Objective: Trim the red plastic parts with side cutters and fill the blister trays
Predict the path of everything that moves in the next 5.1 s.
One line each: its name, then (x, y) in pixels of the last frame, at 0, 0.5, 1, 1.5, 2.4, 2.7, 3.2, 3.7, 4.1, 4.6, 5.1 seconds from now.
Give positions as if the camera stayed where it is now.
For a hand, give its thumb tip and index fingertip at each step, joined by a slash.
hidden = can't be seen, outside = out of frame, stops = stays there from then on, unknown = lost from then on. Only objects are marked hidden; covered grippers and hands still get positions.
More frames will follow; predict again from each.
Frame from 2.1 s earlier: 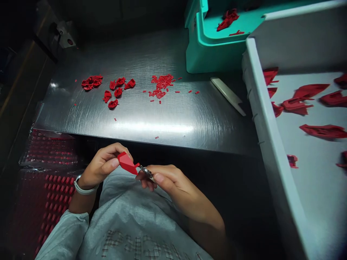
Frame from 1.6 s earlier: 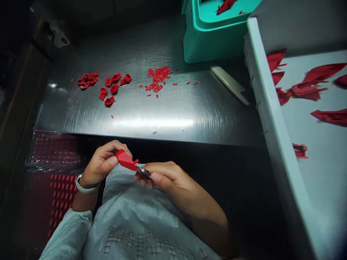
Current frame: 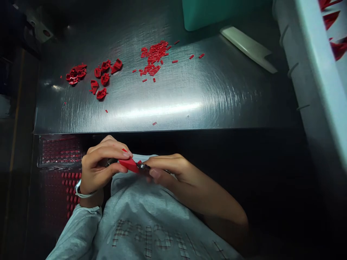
side cutters: (144, 168) (142, 168) (141, 165) (140, 163) (158, 145) (159, 142) (155, 146) (149, 159) (151, 162) (151, 165) (148, 162)
red plastic part: (128, 163) (131, 161) (132, 159) (132, 156) (77, 117) (72, 115) stops
red plastic part: (101, 94) (101, 94) (101, 94) (101, 94) (101, 94) (101, 94) (121, 132) (124, 147) (127, 146) (130, 150) (133, 150)
left hand: (126, 171)/(129, 156) (129, 169)/(128, 157) (126, 164)/(127, 153) (127, 163)/(125, 150) (78, 117)/(79, 116) (82, 109)/(75, 101) (125, 134)/(132, 128) (133, 148)/(146, 145) (135, 142)/(145, 146) (141, 148)/(143, 149) (141, 146)/(140, 152)
right hand: (143, 168)/(156, 190) (145, 166)/(156, 191) (141, 163)/(160, 187) (138, 160)/(158, 182) (144, 149)/(153, 166) (146, 145)/(153, 162) (155, 144)/(149, 159) (154, 162)/(146, 175) (159, 162)/(146, 178) (156, 166)/(151, 182) (147, 152)/(160, 178)

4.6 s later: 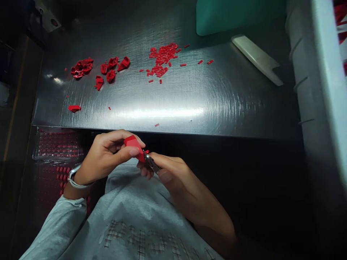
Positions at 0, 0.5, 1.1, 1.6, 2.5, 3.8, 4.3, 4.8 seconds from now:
side cutters: (152, 165) (149, 162) (153, 152) (149, 152) (144, 164) (147, 168) (146, 166) (145, 164)
red plastic part: (135, 147) (136, 148) (69, 116) (66, 114) (61, 112) stops
red plastic part: (99, 82) (99, 82) (99, 82) (99, 82) (128, 141) (132, 153) (133, 151) (135, 152)
left hand: (145, 147)/(146, 149) (145, 145)/(142, 151) (74, 113)/(74, 114) (76, 97)/(69, 90) (121, 144)/(119, 139) (127, 156)/(123, 149) (129, 155)/(126, 145) (130, 155)/(130, 144)
right hand: (159, 166)/(149, 182) (149, 152)/(159, 179) (149, 141)/(148, 165) (146, 140)/(146, 163) (147, 155)/(137, 181) (148, 158)/(145, 187) unknown

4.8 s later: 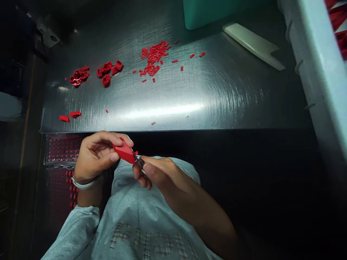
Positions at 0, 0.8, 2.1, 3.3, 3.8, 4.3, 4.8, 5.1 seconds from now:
side cutters: (140, 163) (149, 150) (141, 148) (133, 166) (130, 161) (131, 155) (140, 154) (142, 148)
red plastic part: (125, 152) (81, 127) (54, 123) stops
red plastic part: hidden hidden (99, 130) (118, 148) (117, 145) (118, 143) (106, 138) (70, 126)
left hand: (122, 155)/(121, 144) (78, 126)/(77, 123) (100, 130)/(104, 126) (124, 143)/(126, 150) (120, 141)/(123, 147) (118, 139)/(123, 143) (106, 130)/(109, 138) (69, 121)/(71, 123)
right hand: (138, 158)/(145, 186) (146, 142)/(146, 168) (134, 148)/(137, 165) (129, 159)/(132, 185) (129, 157)/(133, 182) (130, 153)/(139, 179) (134, 145)/(139, 171) (136, 141)/(138, 165)

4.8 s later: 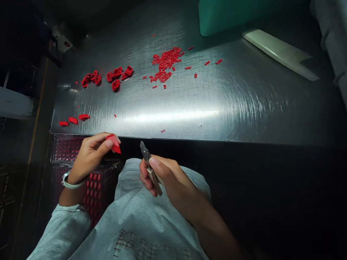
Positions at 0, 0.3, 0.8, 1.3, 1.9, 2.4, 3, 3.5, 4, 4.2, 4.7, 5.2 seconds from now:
side cutters: (149, 163) (150, 157) (151, 155) (149, 157) (152, 163) (150, 174) (150, 174) (149, 171) (144, 167) (144, 166) (145, 167) (155, 160)
red plastic part: (114, 144) (78, 128) (76, 124) stops
red plastic part: (116, 85) (116, 85) (116, 85) (117, 88) (130, 147) (129, 157) (131, 159) (133, 157) (131, 156) (132, 157) (135, 157) (112, 139)
left hand: (114, 136)/(116, 143) (78, 123)/(79, 125) (75, 120)/(73, 120) (117, 94)/(113, 87) (137, 148)/(138, 145) (138, 152)/(132, 154) (140, 155)/(132, 157) (142, 155)/(134, 156) (137, 151)/(131, 155) (139, 151)/(132, 154) (142, 151)/(132, 155) (115, 132)/(110, 139)
right hand: (144, 153)/(147, 180) (145, 149)/(145, 173) (144, 147)/(147, 169) (144, 148)/(146, 171) (151, 153)/(145, 176) (151, 166)/(141, 186) (154, 172)/(145, 191) (146, 162)/(150, 191) (143, 165)/(153, 191) (143, 166)/(153, 191) (143, 163)/(159, 189) (151, 148)/(152, 176)

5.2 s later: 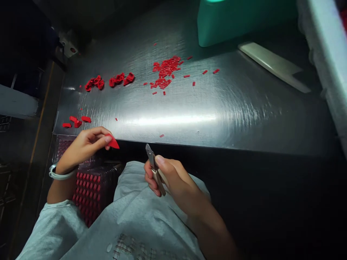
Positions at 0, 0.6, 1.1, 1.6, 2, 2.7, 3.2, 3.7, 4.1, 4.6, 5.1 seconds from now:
side cutters: (153, 164) (150, 161) (153, 164) (144, 161) (141, 177) (139, 180) (139, 177) (141, 169) (149, 167) (146, 165) (154, 166)
red plastic part: (112, 142) (67, 124) (69, 122) (71, 120) stops
red plastic part: (100, 84) (100, 84) (101, 85) (114, 149) (123, 165) (123, 167) (126, 165) (128, 164) (83, 131) (77, 129) (79, 129)
left hand: (115, 135)/(111, 142) (77, 123)/(72, 126) (106, 90)/(103, 88) (117, 150)/(123, 150) (125, 166)/(129, 168) (130, 174)/(129, 172) (132, 170)/(129, 172) (135, 169)/(129, 169) (88, 129)/(86, 130) (81, 114)/(80, 116) (90, 94)/(89, 90)
right hand: (149, 152)/(150, 179) (143, 151)/(148, 174) (146, 154)/(150, 177) (140, 160)/(143, 178) (138, 177)/(142, 195) (133, 174)/(139, 200) (136, 176)/(146, 201) (140, 166)/(154, 192) (142, 156)/(146, 182) (139, 157)/(146, 179) (148, 156)/(151, 179)

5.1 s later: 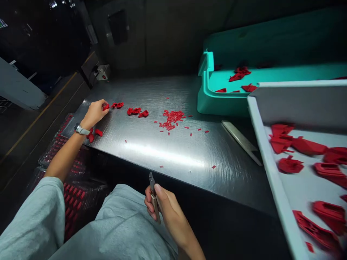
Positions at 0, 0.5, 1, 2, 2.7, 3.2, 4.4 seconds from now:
side cutters: (153, 190) (149, 187) (153, 191) (153, 190) (150, 187) (158, 176) (163, 178)
red plastic part: (106, 107) (133, 172) (137, 185) (141, 184) (142, 179) (98, 140) (97, 133)
left hand: (109, 111)/(109, 108) (144, 187)/(132, 169) (148, 200)/(133, 180) (149, 201)/(136, 184) (150, 190)/(134, 179) (103, 144)/(100, 141) (113, 112)/(115, 109)
right hand: (152, 180)/(147, 202) (143, 185)/(139, 186) (147, 188)/(148, 183) (149, 185)/(152, 177) (146, 182)/(145, 181) (153, 176)/(152, 194) (158, 181)/(155, 194)

